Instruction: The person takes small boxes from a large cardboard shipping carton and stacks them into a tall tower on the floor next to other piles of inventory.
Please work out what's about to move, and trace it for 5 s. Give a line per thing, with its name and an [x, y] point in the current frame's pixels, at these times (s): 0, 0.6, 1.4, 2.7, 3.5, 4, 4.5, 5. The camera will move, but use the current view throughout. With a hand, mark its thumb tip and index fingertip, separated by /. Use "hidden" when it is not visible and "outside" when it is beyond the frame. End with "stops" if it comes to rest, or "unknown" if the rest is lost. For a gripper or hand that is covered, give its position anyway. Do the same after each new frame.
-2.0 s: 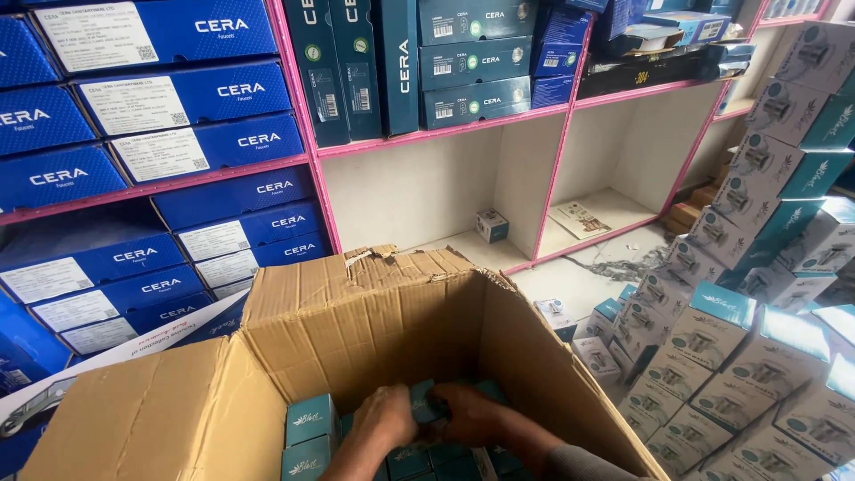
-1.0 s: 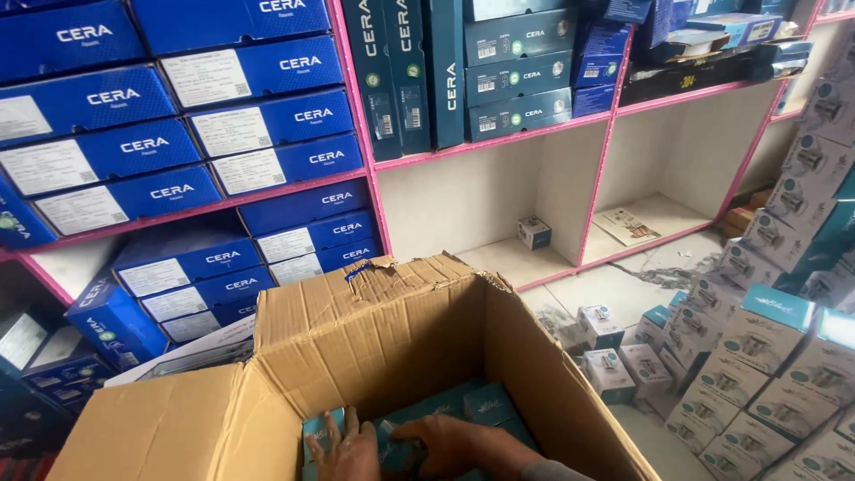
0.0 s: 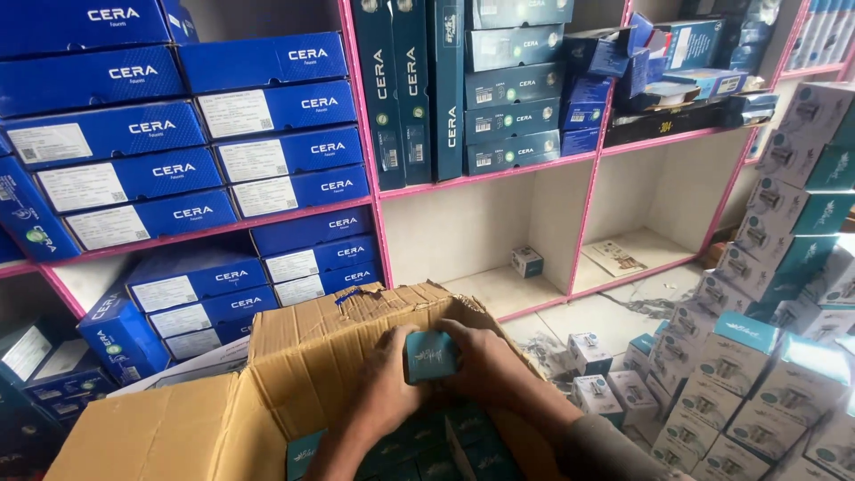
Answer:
small teal and white box: [430, 357] [535, 258] [676, 371] [677, 469] [673, 465] [679, 467] [674, 461] [666, 453]
left hand: [433, 382]/[420, 330] [524, 290]/[519, 224] [650, 386]/[658, 346] [662, 476]/[660, 462] outside/[663, 474] outside/[676, 469] [664, 474]/[666, 456] [663, 449]/[669, 423]
right hand: [440, 383]/[433, 333] [540, 292]/[539, 230] [676, 401]/[678, 351] outside/[695, 461] outside/[662, 473] outside/[672, 480] outside/[663, 465] [643, 456]/[649, 430]

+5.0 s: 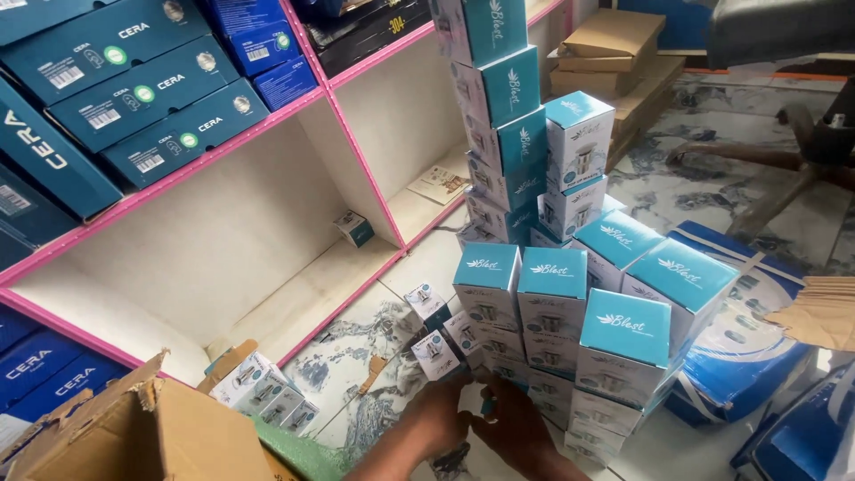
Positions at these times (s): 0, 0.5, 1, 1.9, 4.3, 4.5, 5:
left hand: [469, 414]/[479, 373] [482, 380]/[481, 365] [323, 370]/[337, 315] outside/[189, 464] outside outside outside
right hand: [469, 417]/[474, 380] [468, 396]/[480, 346] [342, 381]/[323, 323] outside outside outside outside/[231, 469]

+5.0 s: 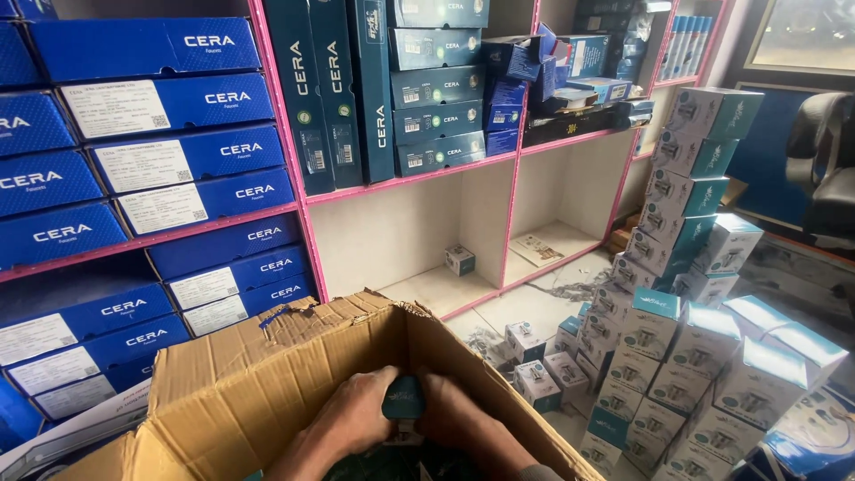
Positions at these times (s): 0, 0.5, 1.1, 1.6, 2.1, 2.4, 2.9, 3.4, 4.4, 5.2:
small teal and white box: [403, 400] [405, 392] [402, 414] [388, 406] [401, 387] [403, 389] [403, 393] [406, 381] [409, 382] [451, 288]
left hand: [405, 424]/[393, 401] [406, 420]/[399, 370] [409, 441]/[402, 391] [404, 440]/[389, 383] [405, 417]/[403, 376] [406, 419]/[397, 376] [405, 420]/[396, 378] [416, 418]/[398, 363] [420, 420]/[397, 357] [448, 325]/[432, 256]
right hand: [415, 423]/[413, 395] [424, 410]/[425, 385] [420, 427]/[419, 393] [403, 427]/[405, 389] [412, 404]/[418, 377] [418, 409]/[421, 379] [427, 411]/[426, 384] [407, 409]/[416, 359] [419, 404]/[420, 344] [452, 319]/[456, 251]

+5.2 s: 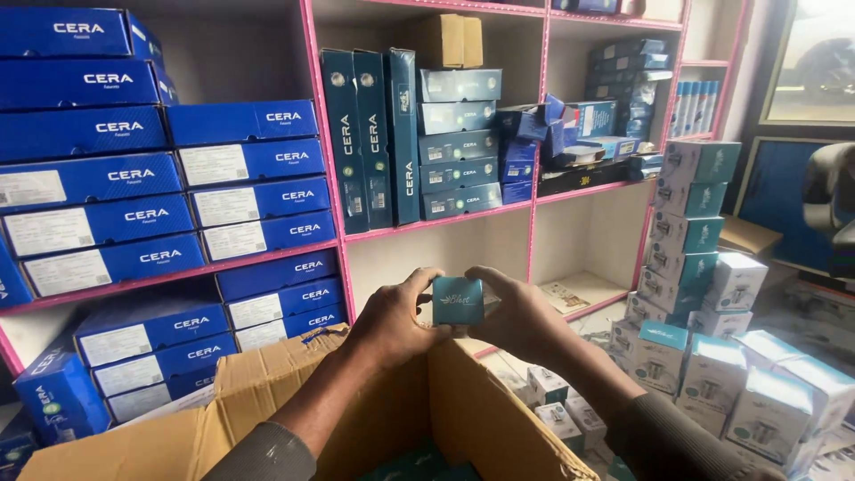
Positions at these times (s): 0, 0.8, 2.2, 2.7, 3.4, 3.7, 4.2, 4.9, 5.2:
small teal and white box: [457, 301] [589, 345] [647, 444] [641, 447] stops
left hand: [454, 332]/[443, 277] [584, 369]/[580, 326] [625, 461]/[625, 449] [618, 454]/[624, 436] [586, 346]/[597, 333] [530, 321]/[537, 301] [432, 315]/[439, 295] [355, 400]/[360, 359] [336, 428]/[322, 385]
right hand: [460, 333]/[465, 276] [591, 374]/[592, 325] [654, 460]/[644, 441] [646, 473]/[658, 466] [592, 351]/[591, 326] [527, 328]/[524, 296] [433, 322]/[432, 296] [367, 414]/[363, 376] [394, 445]/[390, 389]

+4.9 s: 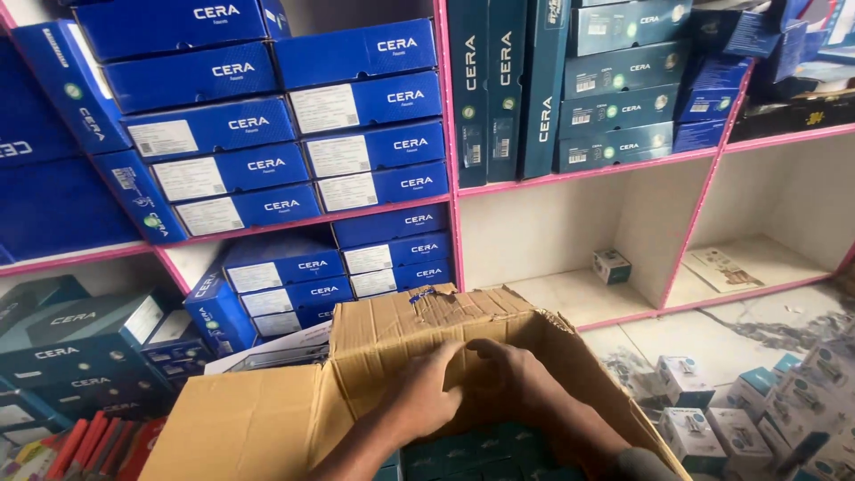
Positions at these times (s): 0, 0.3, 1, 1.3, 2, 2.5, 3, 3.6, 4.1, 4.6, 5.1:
left hand: [458, 389]/[466, 340] [437, 404]/[425, 355] [457, 389]/[439, 334] [471, 386]/[455, 334] [477, 393]/[466, 354] [541, 461]/[549, 433] [563, 479]/[590, 437] outside/[596, 449] outside/[573, 474] outside outside
right hand: [468, 395]/[467, 351] [494, 421]/[494, 361] [528, 405]/[543, 354] [536, 401]/[554, 354] [533, 395]/[552, 353] [543, 420]/[549, 371] [579, 471]/[589, 454] [583, 474]/[597, 465] outside/[584, 467] outside/[574, 472] outside/[570, 456]

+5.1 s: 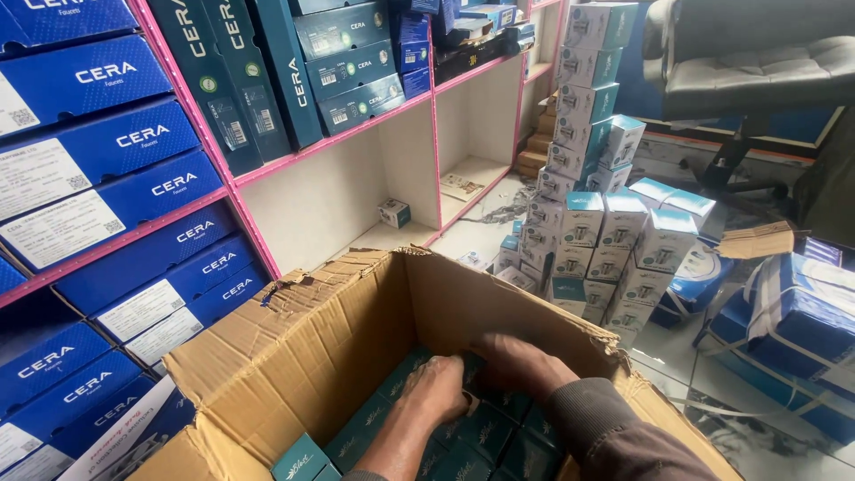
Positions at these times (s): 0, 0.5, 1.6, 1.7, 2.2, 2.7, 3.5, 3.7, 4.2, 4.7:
small teal and white box: hidden hidden hidden hidden hidden hidden [435, 336] [435, 329] [446, 307] [477, 257]
left hand: [461, 400]/[457, 381] [468, 400]/[458, 377] [458, 414]/[451, 408] [460, 408]/[452, 404] [473, 401]/[450, 397] [464, 407]/[442, 378] [426, 356]/[416, 317] [426, 353]/[415, 308] [449, 340]/[430, 292] [483, 287]/[463, 231]
right hand: [478, 380]/[451, 353] [478, 383]/[463, 360] [463, 363]/[469, 367] [465, 362]/[469, 363] [465, 375]/[460, 362] [469, 392]/[454, 365] [431, 361]/[437, 338] [437, 355]/[436, 323] [451, 341]/[450, 296] [497, 287]/[482, 234]

